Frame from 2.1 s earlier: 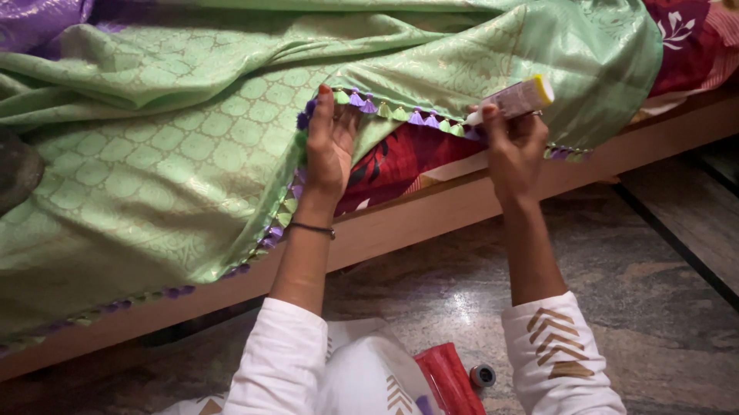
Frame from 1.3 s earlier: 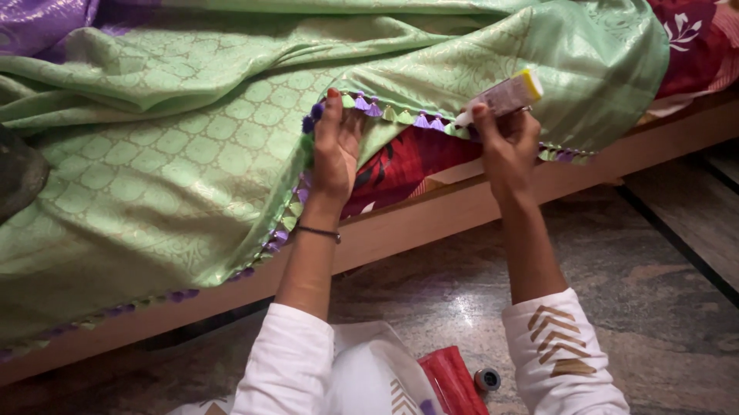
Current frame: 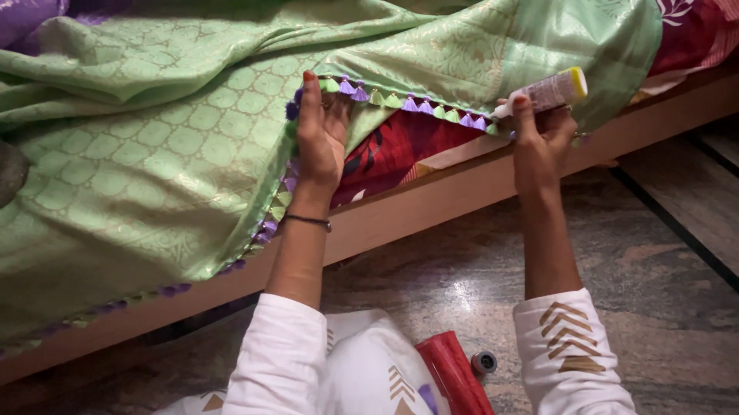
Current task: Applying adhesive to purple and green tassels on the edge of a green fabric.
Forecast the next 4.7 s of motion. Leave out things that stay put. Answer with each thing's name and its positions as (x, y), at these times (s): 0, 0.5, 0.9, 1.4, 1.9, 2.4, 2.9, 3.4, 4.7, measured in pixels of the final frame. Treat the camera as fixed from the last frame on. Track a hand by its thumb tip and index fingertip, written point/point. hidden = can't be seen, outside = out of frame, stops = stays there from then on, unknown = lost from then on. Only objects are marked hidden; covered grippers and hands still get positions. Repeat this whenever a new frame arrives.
white glue bottle with yellow band: (546, 92) (545, 95) (551, 99) (566, 106) (560, 107) (567, 106) (545, 107) (534, 97) (516, 86)
left hand: (307, 88)/(311, 68) (306, 90)/(311, 70) (303, 90)/(309, 71) (305, 92)/(309, 73) (305, 88)/(318, 68) (307, 89)/(319, 64) (314, 86)/(329, 64) (306, 89)/(320, 86) (307, 87)/(324, 81)
right hand: (523, 95)/(522, 94) (519, 99)/(522, 98) (528, 102)/(526, 101) (539, 107)/(540, 105) (537, 109)/(541, 108) (546, 108)/(556, 105) (519, 109)/(518, 108) (510, 102)/(510, 97) (488, 95)/(484, 93)

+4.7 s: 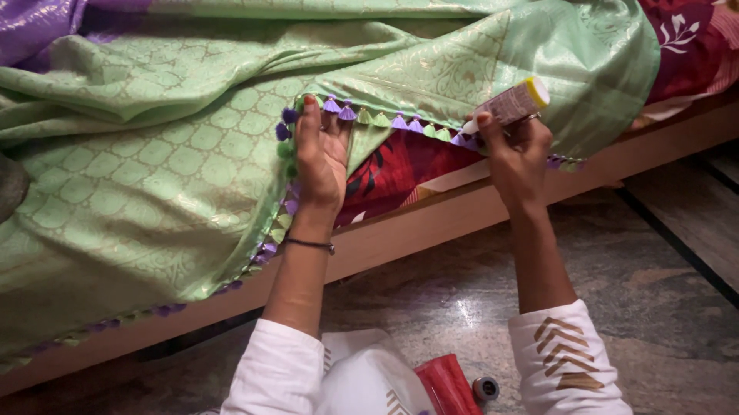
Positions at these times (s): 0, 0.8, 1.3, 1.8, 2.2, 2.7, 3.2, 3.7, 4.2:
white glue bottle with yellow band: (512, 105) (504, 90) (484, 89) (563, 105) (560, 120) (561, 127) (566, 133) (559, 138) (564, 142)
green fabric with purple and green tassels: (252, 133) (251, 133) (248, 132) (256, 132) (258, 132) (261, 131) (261, 127) (265, 129) (269, 126)
left hand: (307, 108)/(323, 101) (308, 105)/(320, 96) (304, 107)/(321, 87) (295, 104)/(317, 80) (293, 105)/(312, 80) (293, 105)/(302, 81) (292, 106)/(300, 78) (289, 107)/(287, 84) (293, 104)/(291, 80)
right hand: (484, 114)/(480, 111) (481, 98)/(479, 91) (456, 104)/(454, 102) (543, 108)/(561, 102) (538, 122)/(543, 116) (537, 127)/(533, 126) (540, 134)/(538, 131) (537, 137)/(537, 133) (541, 142)/(538, 138)

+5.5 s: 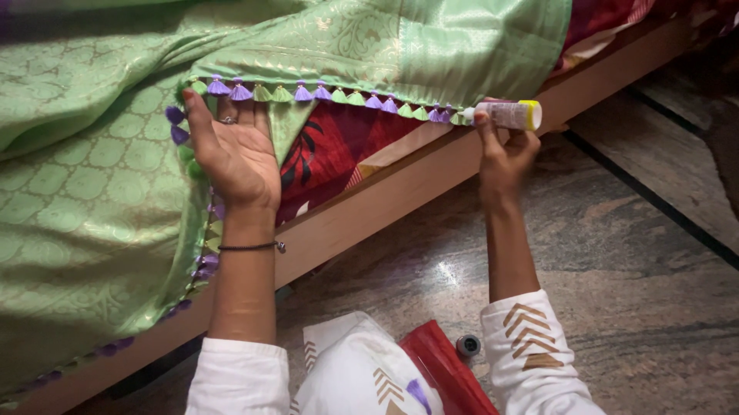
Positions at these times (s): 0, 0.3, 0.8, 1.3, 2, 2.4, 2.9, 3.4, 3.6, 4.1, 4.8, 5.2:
white glue bottle with yellow band: (508, 114) (525, 116) (520, 120) (534, 135) (518, 142) (533, 148) (532, 145) (526, 146) (538, 146) (535, 144) (540, 143) (541, 145)
right hand: (482, 112)/(486, 102) (499, 113)/(504, 105) (495, 117)/(501, 106) (513, 129)/(529, 121) (498, 134)/(511, 134) (514, 138)/(531, 142) (513, 136)/(527, 140) (506, 136)/(518, 137) (520, 136)/(534, 140) (516, 135)/(527, 133) (521, 133)/(535, 133) (522, 133)/(534, 135)

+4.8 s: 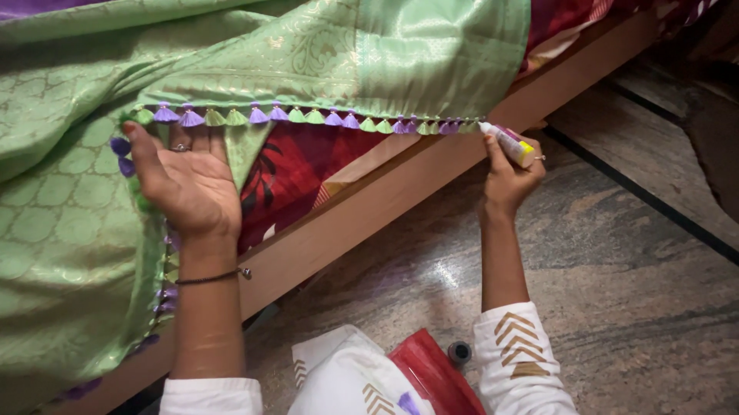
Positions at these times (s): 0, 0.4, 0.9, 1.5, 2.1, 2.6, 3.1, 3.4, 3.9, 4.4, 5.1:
white glue bottle with yellow band: (509, 144) (511, 145) (512, 144) (519, 148) (516, 147) (531, 157) (462, 162) (448, 157) stops
green fabric with purple and green tassels: (140, 163) (142, 163) (142, 163) (134, 169) (137, 169) (131, 135) (135, 125) (143, 121) (142, 122) (142, 122) (135, 121)
left hand: (130, 134)/(144, 100) (130, 136)/(142, 99) (131, 137)/(143, 100) (133, 145)/(145, 105) (129, 143)/(144, 102) (10, 92)/(25, 52) outside/(26, 36) outside/(25, 36) (7, 70)/(29, 35) (6, 73)/(25, 36) outside/(12, 38)
right hand: (490, 135)/(504, 134) (491, 135)/(502, 136) (492, 135)/(506, 137) (500, 139)/(516, 141) (495, 137)/(510, 138) (517, 150)/(526, 146) (445, 157)/(447, 150) (432, 152)/(434, 145) (431, 152)/(434, 147) (433, 153)/(452, 154) (430, 147)/(435, 143)

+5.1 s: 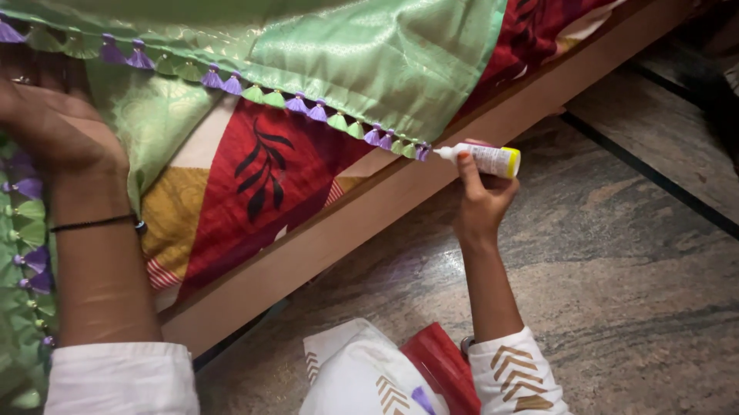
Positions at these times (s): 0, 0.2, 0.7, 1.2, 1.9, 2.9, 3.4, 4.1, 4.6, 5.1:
white glue bottle with yellow band: (483, 159) (471, 156) (451, 151) (448, 146) (438, 132) (422, 117) (412, 116) (405, 101) (490, 122) hidden
green fabric with purple and green tassels: (146, 118) (142, 121) (144, 119) (150, 118) (147, 115) (143, 119) (138, 122) (141, 119) (64, 141) (205, 169)
left hand: outside/(11, 23) outside/(3, 23) outside/(10, 18) (5, 57)/outside (2, 51)/outside outside outside (4, 42)/outside (58, 54)/(17, 11) (410, 278)/(403, 270)
right hand: (465, 153)/(469, 148) (448, 149)/(454, 139) (430, 146)/(434, 135) (422, 142)/(428, 131) (418, 130)/(425, 119) (403, 117)/(425, 104) (388, 118)/(418, 105) (377, 104)/(397, 98) (452, 117)/(473, 118) unknown

